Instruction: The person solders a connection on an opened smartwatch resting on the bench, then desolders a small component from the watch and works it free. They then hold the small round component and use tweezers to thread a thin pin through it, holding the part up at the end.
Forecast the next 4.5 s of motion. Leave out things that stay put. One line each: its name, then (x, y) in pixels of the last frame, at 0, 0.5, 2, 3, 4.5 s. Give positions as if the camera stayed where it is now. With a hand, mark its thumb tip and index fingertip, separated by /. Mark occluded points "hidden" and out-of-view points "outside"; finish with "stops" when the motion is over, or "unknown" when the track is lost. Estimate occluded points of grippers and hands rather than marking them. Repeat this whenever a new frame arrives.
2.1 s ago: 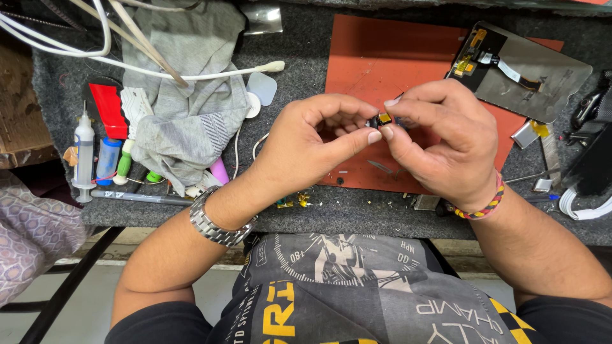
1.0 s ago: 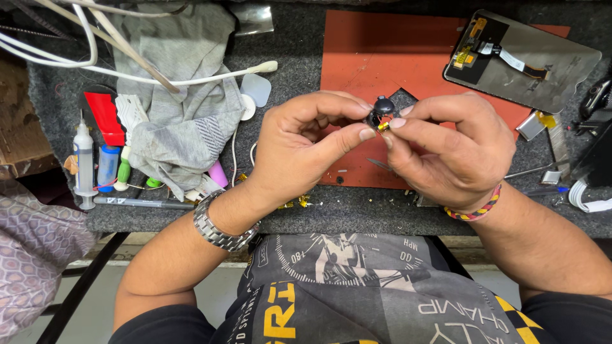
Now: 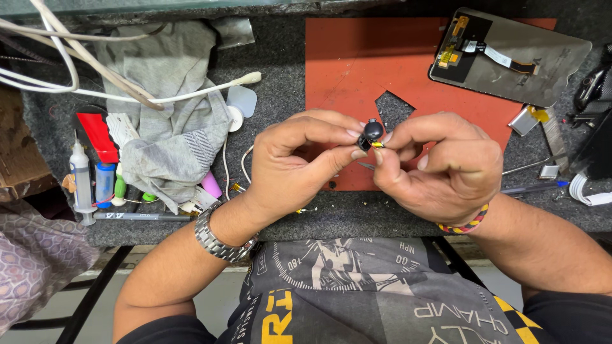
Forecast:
small round black earbud-like component with yellow tape: (371, 135) (367, 123) (366, 117) (375, 128) (374, 124)
left hand: (352, 151)/(353, 138) (353, 144)/(349, 131) (352, 143)/(344, 127) (361, 148)/(354, 140) (358, 145)/(355, 135)
right hand: (379, 153)/(424, 168) (373, 136)/(423, 166) (392, 131)/(427, 120) (387, 136)/(429, 126) (375, 132)/(389, 127)

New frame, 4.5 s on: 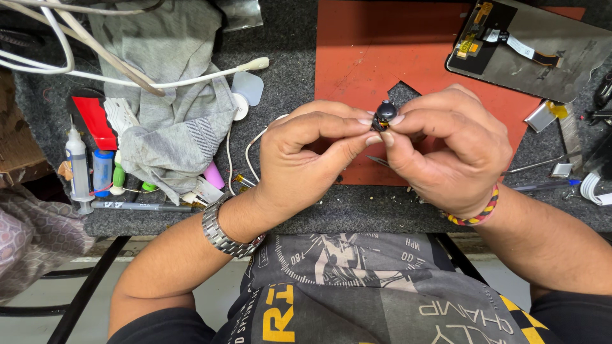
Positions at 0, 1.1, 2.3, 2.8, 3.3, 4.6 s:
small round black earbud-like component with yellow tape: (384, 116) (385, 119) (384, 129) (389, 127) (386, 120) (384, 124)
right hand: (386, 124)/(401, 120) (382, 129)/(398, 124) (395, 130)/(403, 121) (401, 124)/(413, 110) (383, 134)/(393, 127) (393, 125)/(406, 118)

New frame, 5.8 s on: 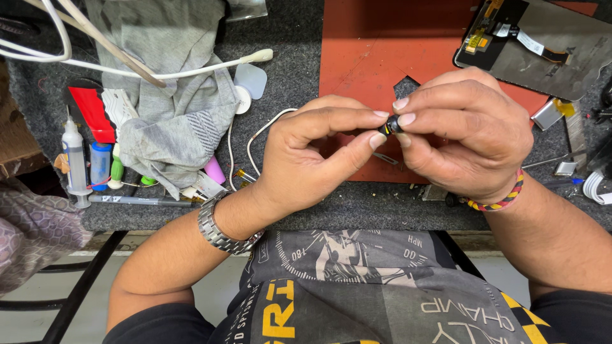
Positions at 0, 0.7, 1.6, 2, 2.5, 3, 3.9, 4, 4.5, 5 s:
small round black earbud-like component with yellow tape: (391, 125) (392, 121) (390, 128) (387, 121) (381, 124) (385, 133) (393, 152) (391, 152) (384, 150) (388, 145)
left hand: (374, 142)/(378, 126) (372, 137)/(370, 122) (366, 139)/(369, 121) (361, 129)/(374, 117) (355, 125)/(376, 110) (363, 138)/(380, 120) (377, 164)/(388, 143) (375, 162)/(387, 144) (372, 158)/(383, 143) (375, 153)/(381, 136)
right hand: (398, 123)/(407, 119) (423, 114)/(440, 98) (386, 168)/(380, 154) (386, 164)/(389, 152) (387, 181)/(389, 168) (403, 179)/(404, 165) (445, 143)/(460, 120) (437, 143)/(451, 122) (427, 144)/(426, 138) (422, 137)/(411, 141)

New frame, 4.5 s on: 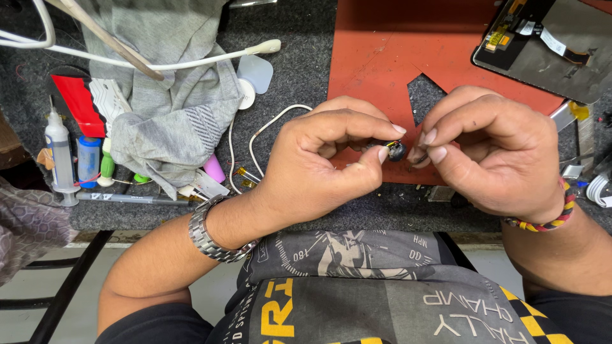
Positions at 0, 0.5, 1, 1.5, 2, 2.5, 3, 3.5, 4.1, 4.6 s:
small round black earbud-like component with yellow tape: (393, 150) (398, 145) (404, 141) (409, 143) (412, 147) (411, 149) (410, 154) (412, 152) (402, 148) (399, 149)
left hand: (380, 158)/(393, 143) (384, 154)/(392, 136) (388, 153)/(392, 140) (389, 157)/(398, 138) (393, 160)/(405, 141) (391, 159)/(398, 139) (391, 166)/(400, 149) (390, 163)/(401, 146) (387, 161)/(397, 138) (387, 158)/(398, 137)
right hand: (437, 144)/(437, 139) (434, 138)/(421, 142) (413, 145)/(421, 118) (414, 143)/(421, 123) (414, 145)/(418, 128) (420, 151)/(427, 124) (416, 155)/(423, 131) (420, 155)/(428, 126) (412, 153)/(415, 128) (403, 155)/(411, 131)

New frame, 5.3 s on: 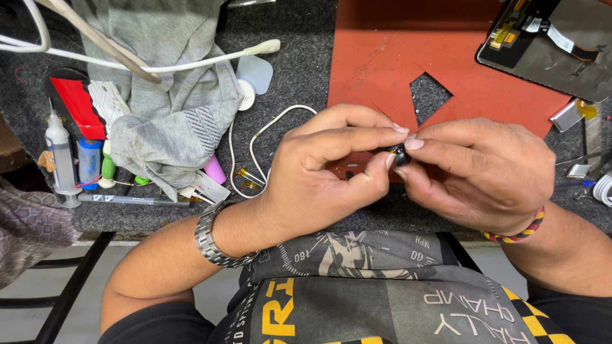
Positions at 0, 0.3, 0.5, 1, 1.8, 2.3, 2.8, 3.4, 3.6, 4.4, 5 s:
small round black earbud-like component with yellow tape: (399, 155) (398, 157) (403, 152) (408, 145) (410, 156) (412, 158) (413, 158) (411, 159) (411, 159) (411, 161) (411, 152)
left hand: (388, 160)/(400, 137) (388, 161)/(399, 143) (388, 159)/(402, 133) (388, 153)/(399, 139) (389, 172)/(400, 156) (391, 169)/(402, 154) (391, 169)/(402, 154) (389, 170)/(402, 156) (390, 172)/(402, 156) (391, 174)/(404, 158) (389, 163)/(403, 147)
right hand: (400, 153)/(416, 139) (395, 161)/(417, 146) (403, 157)/(420, 138) (414, 145)/(426, 127) (421, 156)/(425, 144) (420, 156)/(430, 137) (424, 157)/(428, 138) (419, 153)/(424, 147) (419, 151)/(423, 144) (417, 159)/(422, 147) (420, 151)/(426, 132)

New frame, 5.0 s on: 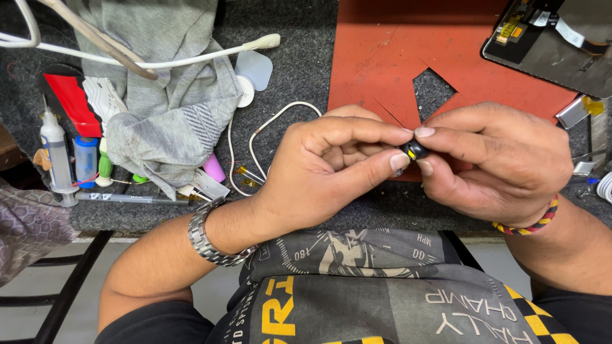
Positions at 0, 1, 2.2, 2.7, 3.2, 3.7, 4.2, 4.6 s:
small round black earbud-like component with yellow tape: (413, 150) (409, 142) (408, 129) (405, 125) (394, 128) (395, 132) (407, 131) (409, 144)
left hand: (391, 161)/(405, 144) (391, 152)/(401, 135) (382, 143)/(390, 125) (381, 142)/(387, 125) (373, 137)/(380, 124) (376, 137)/(381, 126) (386, 146)/(391, 131) (389, 156)/(395, 144)
right hand: (423, 149)/(429, 130) (416, 137)/(421, 124) (407, 145)/(415, 138) (406, 138)/(412, 135) (397, 140)/(402, 137) (420, 151)/(435, 134) (421, 137)/(432, 124) (416, 144)/(427, 137)

